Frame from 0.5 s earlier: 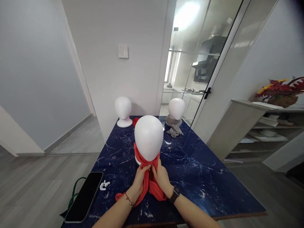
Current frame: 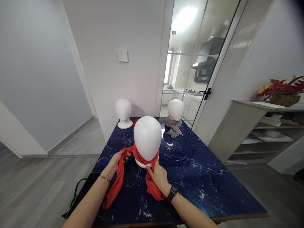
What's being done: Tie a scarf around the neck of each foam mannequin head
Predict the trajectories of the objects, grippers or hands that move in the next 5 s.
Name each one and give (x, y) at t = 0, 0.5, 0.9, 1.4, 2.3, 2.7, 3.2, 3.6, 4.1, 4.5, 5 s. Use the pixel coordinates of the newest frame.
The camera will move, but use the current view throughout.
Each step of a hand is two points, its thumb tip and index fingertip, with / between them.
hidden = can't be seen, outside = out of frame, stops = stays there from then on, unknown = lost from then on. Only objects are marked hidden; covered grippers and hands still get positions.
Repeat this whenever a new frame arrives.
coral scarf: (146, 162) (146, 163) (147, 165) (149, 168) (156, 170) (155, 172) (147, 171) (147, 169) (146, 167) (146, 167) (152, 168)
left hand: (127, 150)/(129, 151) (136, 142)/(136, 141) (139, 170)/(141, 161) (146, 166)/(146, 168) (137, 169)/(141, 166) (139, 177)/(141, 179) (149, 188)/(150, 185) (136, 180)/(135, 178) (136, 178)/(135, 176) (146, 173)/(145, 166) (144, 173)/(151, 165)
right hand: (149, 166)/(154, 161) (150, 166)/(154, 161) (151, 167)/(154, 163) (151, 167)/(153, 160) (155, 187)/(152, 182) (152, 169)/(151, 168) (143, 179)/(143, 177) (145, 179)/(146, 174) (150, 180)/(150, 169) (150, 179)/(150, 167) (152, 172)/(152, 173)

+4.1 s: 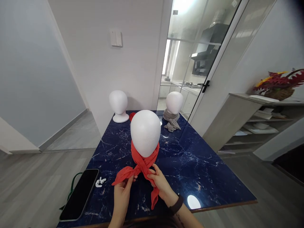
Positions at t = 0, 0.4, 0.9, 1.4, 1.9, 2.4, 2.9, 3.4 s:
coral scarf: (143, 163) (144, 163) (150, 164) (149, 163) (145, 161) stops
left hand: (134, 175)/(133, 173) (144, 169)/(142, 163) (141, 169)/(148, 161) (142, 167)/(147, 162) (140, 164)/(135, 159) (144, 166)/(143, 164) (139, 168)/(138, 174) (146, 167)/(145, 163)
right hand: (147, 176)/(148, 164) (148, 175)/(148, 163) (149, 168)/(150, 168) unknown

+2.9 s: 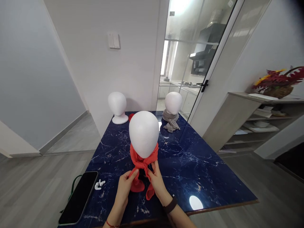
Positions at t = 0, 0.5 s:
left hand: (138, 170)/(137, 176) (146, 169)/(144, 165)
right hand: (147, 167)/(152, 153) (146, 173)/(148, 177)

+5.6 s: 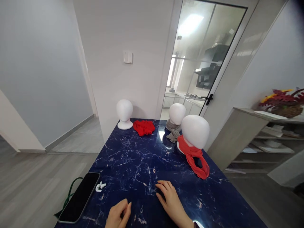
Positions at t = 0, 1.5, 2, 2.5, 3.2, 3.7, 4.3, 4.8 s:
white foam mannequin head: (124, 111) (125, 111) (126, 111) (142, 140) (140, 139) stops
bright red scarf: (144, 128) (143, 126) (146, 127) (166, 149) (176, 160) (159, 188) (160, 182) (155, 188)
left hand: (131, 204)/(124, 219) (129, 123)/(119, 119) (133, 123)/(126, 121) (143, 159)/(137, 152) (141, 160)/(131, 152) unknown
right hand: (159, 193)/(155, 187) (141, 136)/(142, 136) (142, 137)/(143, 133) (163, 156)/(165, 154) (185, 161)/(182, 156) (140, 209)/(139, 186) (194, 171)/(190, 163) (148, 204)/(142, 193)

